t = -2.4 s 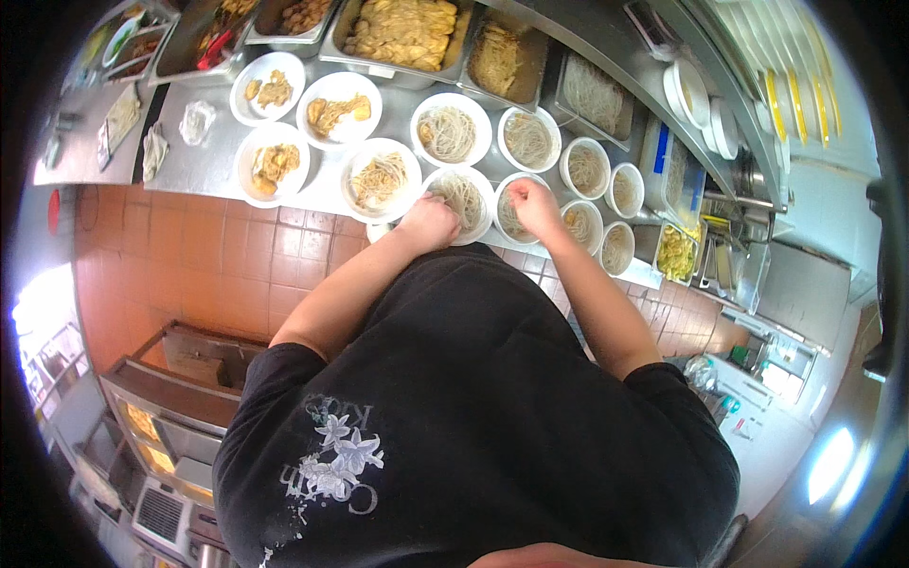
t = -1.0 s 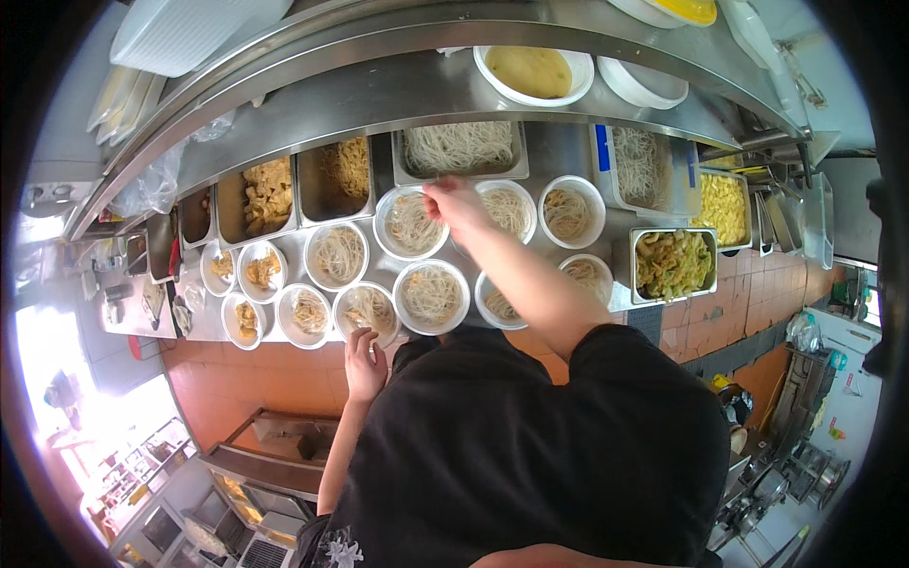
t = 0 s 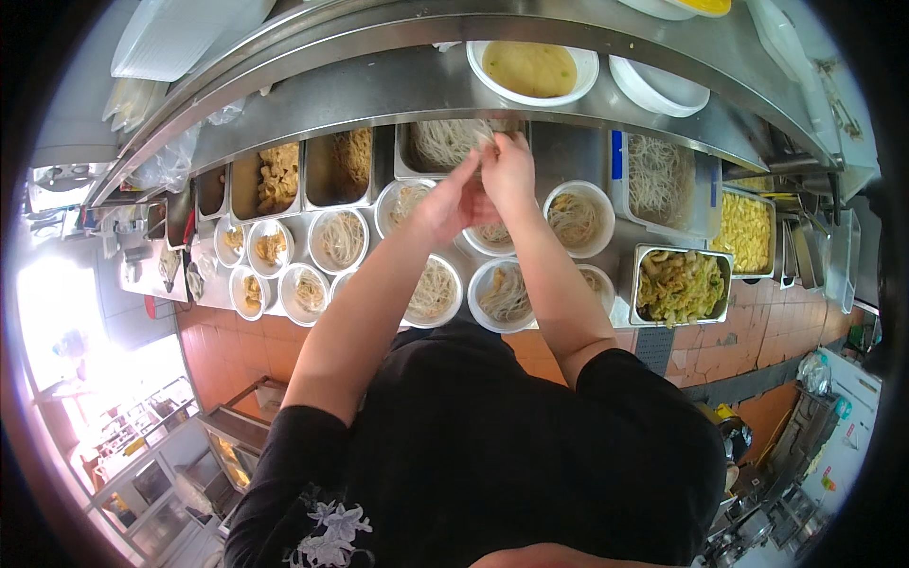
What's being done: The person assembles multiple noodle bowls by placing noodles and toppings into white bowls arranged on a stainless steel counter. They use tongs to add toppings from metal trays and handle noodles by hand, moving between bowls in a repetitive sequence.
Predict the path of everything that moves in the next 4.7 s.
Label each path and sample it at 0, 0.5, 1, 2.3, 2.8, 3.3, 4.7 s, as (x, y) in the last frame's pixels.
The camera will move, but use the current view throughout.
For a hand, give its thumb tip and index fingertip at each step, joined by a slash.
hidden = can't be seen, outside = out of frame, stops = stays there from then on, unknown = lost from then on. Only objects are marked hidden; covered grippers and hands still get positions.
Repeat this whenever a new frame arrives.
handful of pale noodles: (483, 148) (481, 174) (474, 177) (352, 272) (344, 272) (345, 289) (345, 289)
left hand: (476, 156)/(501, 182) (494, 145)/(494, 160) (462, 202)/(457, 202) (314, 305)/(307, 289) (322, 306)/(320, 291) (312, 340)/(317, 333) (456, 164)/(431, 170)
right hand: (487, 148)/(488, 141) (481, 186)/(489, 166) (462, 142)/(467, 161) (332, 278)/(336, 271) (433, 197)/(437, 189) (464, 106)/(481, 93) (458, 161)/(448, 130)

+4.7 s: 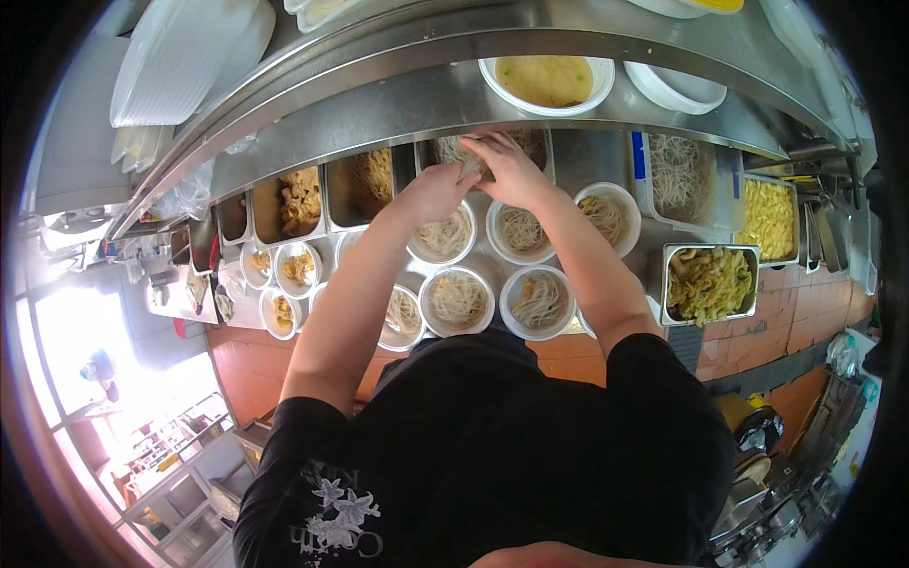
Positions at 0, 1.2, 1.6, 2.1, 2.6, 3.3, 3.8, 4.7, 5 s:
handful of pale noodles: (469, 165) (295, 283) (304, 262) (297, 270) stops
handful of pale noodles: hidden hidden hidden hidden hidden (485, 172) (464, 178) (380, 226) (263, 320)
left hand: (478, 176)/(454, 183) (269, 266)/(284, 281) (314, 264)/(304, 256) (308, 306)/(310, 300) (397, 313)/(408, 309) (494, 145)/(506, 154) (463, 181)/(450, 182) (353, 205)/(373, 211) (233, 296)/(247, 309)
right hand: (480, 173)/(467, 142) (320, 277)/(329, 279) (317, 250)/(323, 248) (499, 186)/(502, 174) (491, 144)/(492, 129) (480, 189)/(485, 175) (468, 192)/(472, 147) (405, 232)/(410, 227) (288, 311)/(284, 313)

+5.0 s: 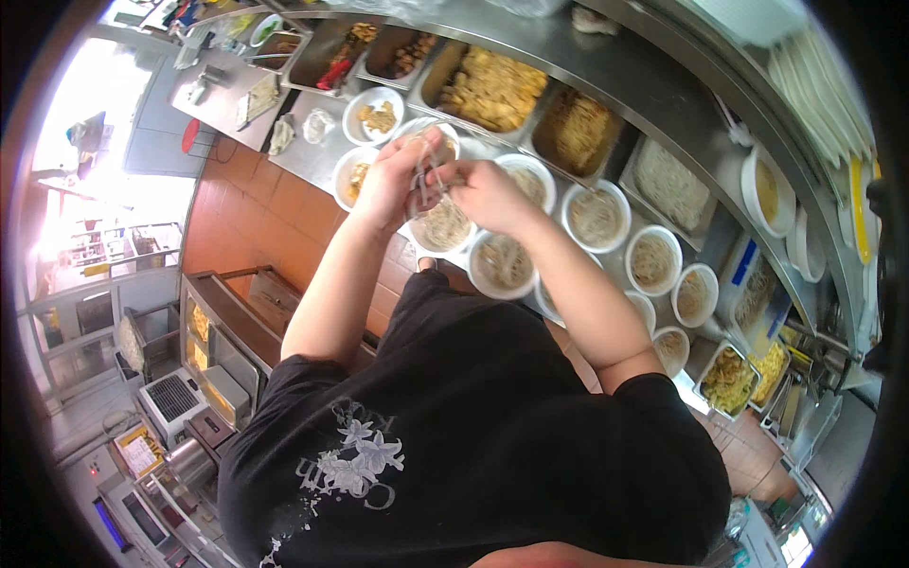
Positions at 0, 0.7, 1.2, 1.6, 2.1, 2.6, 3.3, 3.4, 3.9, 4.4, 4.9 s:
handful of pale noodles: (428, 177) (387, 179) (376, 179) (363, 180) stops
handful of pale noodles: hidden hidden hidden hidden hidden (695, 211) (647, 185) (647, 180) (670, 189) stops
left hand: (430, 125)/(431, 152) (385, 184)/(383, 173) (381, 199)/(390, 182) (359, 195)/(363, 187) (546, 242)/(552, 245) (690, 199)/(690, 223) (637, 186)/(623, 180) (639, 183)/(622, 180) (682, 191)/(660, 198) (661, 168)/(654, 168) (669, 167)/(664, 169)
right hand: (447, 188)/(432, 186) (397, 186)/(405, 184) (433, 204)/(438, 204) (675, 208)/(684, 207) (678, 188)/(682, 185) (671, 211)/(673, 207) (640, 195)/(650, 171) (643, 192)/(648, 176) (663, 192)/(669, 183) (665, 202)/(676, 187) (652, 193)/(664, 186)

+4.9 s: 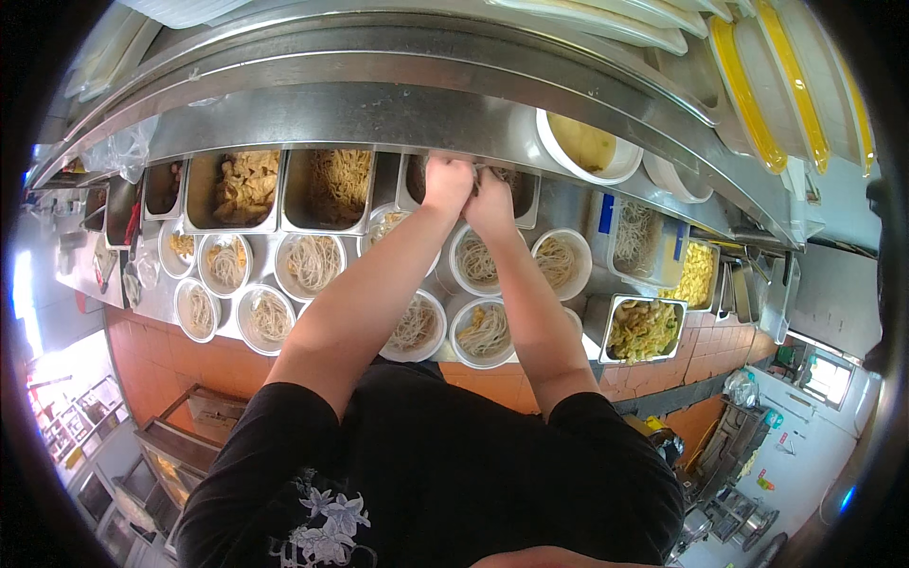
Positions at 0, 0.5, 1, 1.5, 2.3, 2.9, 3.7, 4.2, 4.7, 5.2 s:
red-handled metal tongs: (134, 215) (134, 215) (134, 215) (134, 215) (134, 215) (134, 215) (151, 177) (225, 290) (248, 304) (217, 212)
handful of pale noodles: (473, 179) (445, 195) (243, 287) (131, 296) (214, 235) (200, 237) (179, 247) stops
left hand: (463, 148)/(462, 149) (416, 142)/(427, 161) (189, 241)/(205, 267) (138, 292)/(149, 296) (209, 236)/(208, 225) (202, 261)/(197, 245) (185, 337)/(187, 335) (187, 248)/(179, 229) (194, 264)/(197, 254) (119, 219)/(121, 215)
right hand: (455, 187)/(468, 169) (473, 183)/(479, 185) (486, 165)/(494, 175) (462, 259)/(476, 247) (325, 397)/(327, 394) (171, 291)/(173, 279) (146, 185)/(157, 177) (243, 344)/(255, 333) (264, 354)/(275, 342) (230, 258)/(244, 257)

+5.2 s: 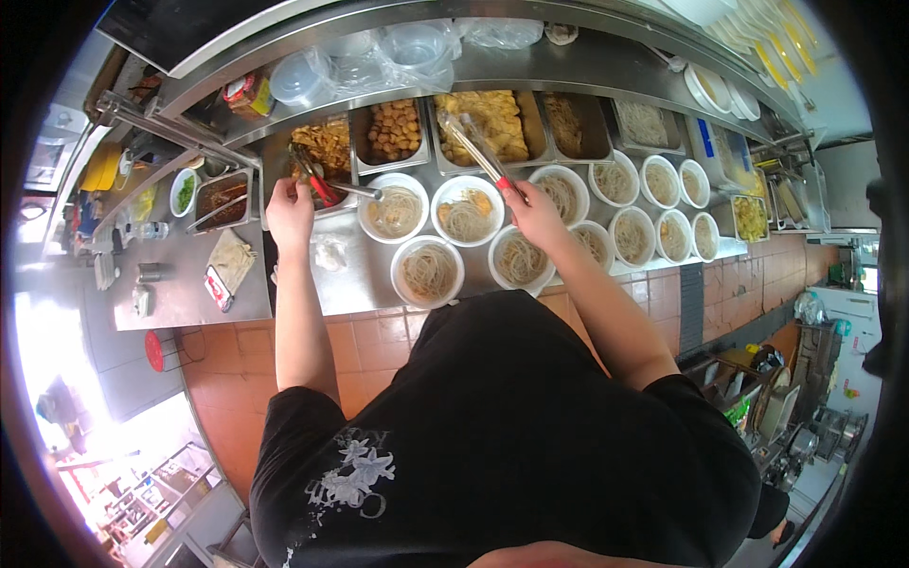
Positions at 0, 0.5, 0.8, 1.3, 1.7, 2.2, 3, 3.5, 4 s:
red-handled metal tongs: (480, 153) (498, 174) (499, 131) stops
red-handled metal tongs: (313, 176) (313, 176) (305, 165) (307, 166) (310, 193) (441, 202) (760, 240) (753, 240) (767, 250)
left hand: (300, 183)/(297, 183) (305, 193)/(302, 191) (325, 181)/(313, 191) (323, 174)/(323, 186) (318, 218)/(330, 228) (449, 259)/(456, 264) (621, 271)/(616, 272) (621, 283)/(614, 287) (580, 291)/(571, 294)
right hand: (506, 190)/(506, 195) (524, 199)/(509, 201) (513, 160)/(525, 165) (544, 296)/(550, 294) (478, 262)/(477, 264) (431, 238)/(426, 247) (765, 274)/(775, 261) (758, 259)/(757, 269) (770, 274)/(767, 280)

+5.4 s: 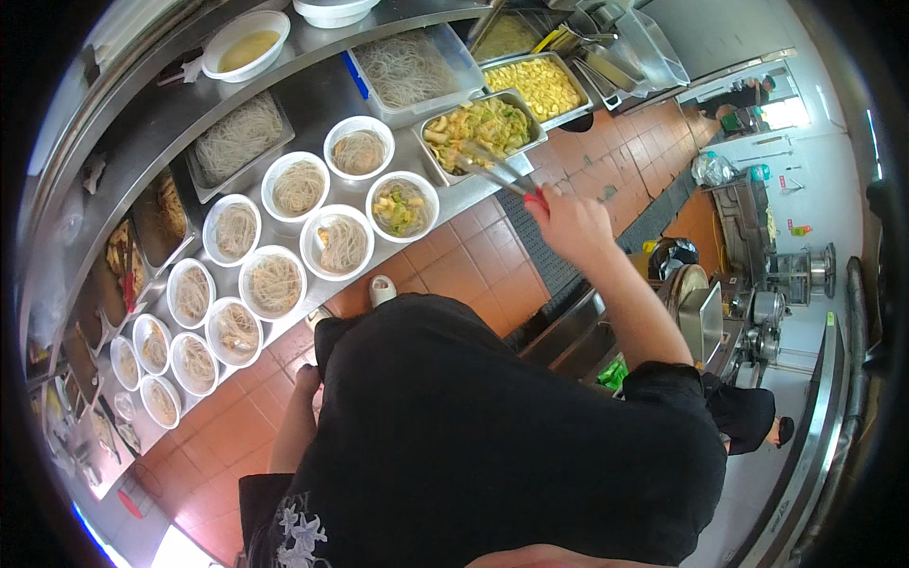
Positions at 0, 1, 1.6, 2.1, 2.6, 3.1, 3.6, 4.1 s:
red-handled metal tongs: (501, 173) (515, 163) (399, 146) (490, 134) (504, 171) (504, 177) (522, 170) (351, 177)
portion of cooked cabbage: hidden (483, 137) (364, 139) (353, 152) stops
portion of cooked cabbage: hidden hidden hidden hidden hidden hidden (500, 127) (309, 164)
left hand: (316, 365)/(317, 373) (307, 358)/(309, 364) (318, 360)/(320, 366) (325, 367)/(325, 375) (321, 356)/(319, 360) (315, 355)/(313, 362) (312, 348)/(311, 353) (320, 365)/(324, 373)
right hand: (529, 208)/(549, 207) (544, 189)/(547, 197) (425, 164)/(440, 173) (513, 160)/(530, 169) (521, 194)/(540, 204) (521, 199)/(531, 217) (541, 194)/(532, 210) (383, 193)/(391, 200)

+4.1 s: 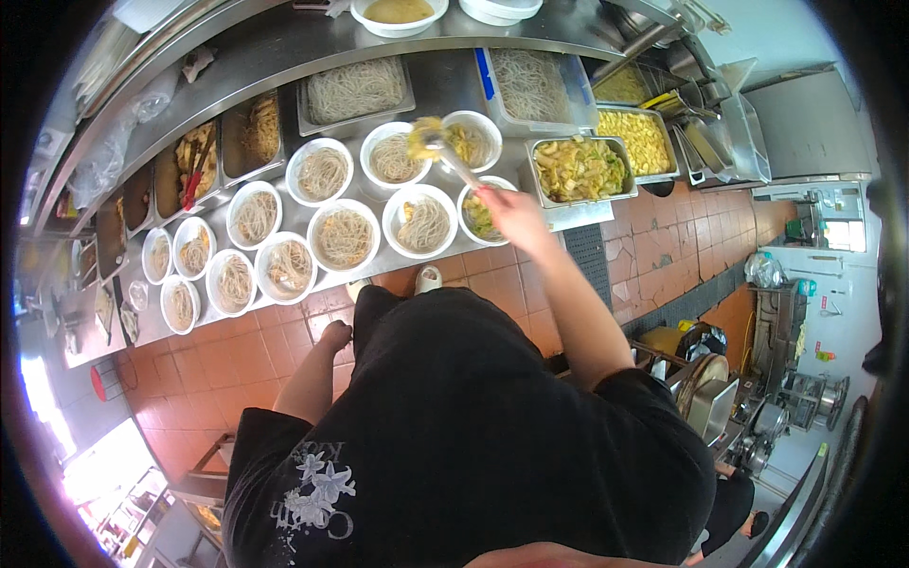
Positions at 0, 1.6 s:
red-handled metal tongs: (457, 166) (620, 186)
portion of cooked cabbage: (423, 139) (397, 156)
right hand: (484, 193)/(486, 201) (639, 210)/(638, 215)

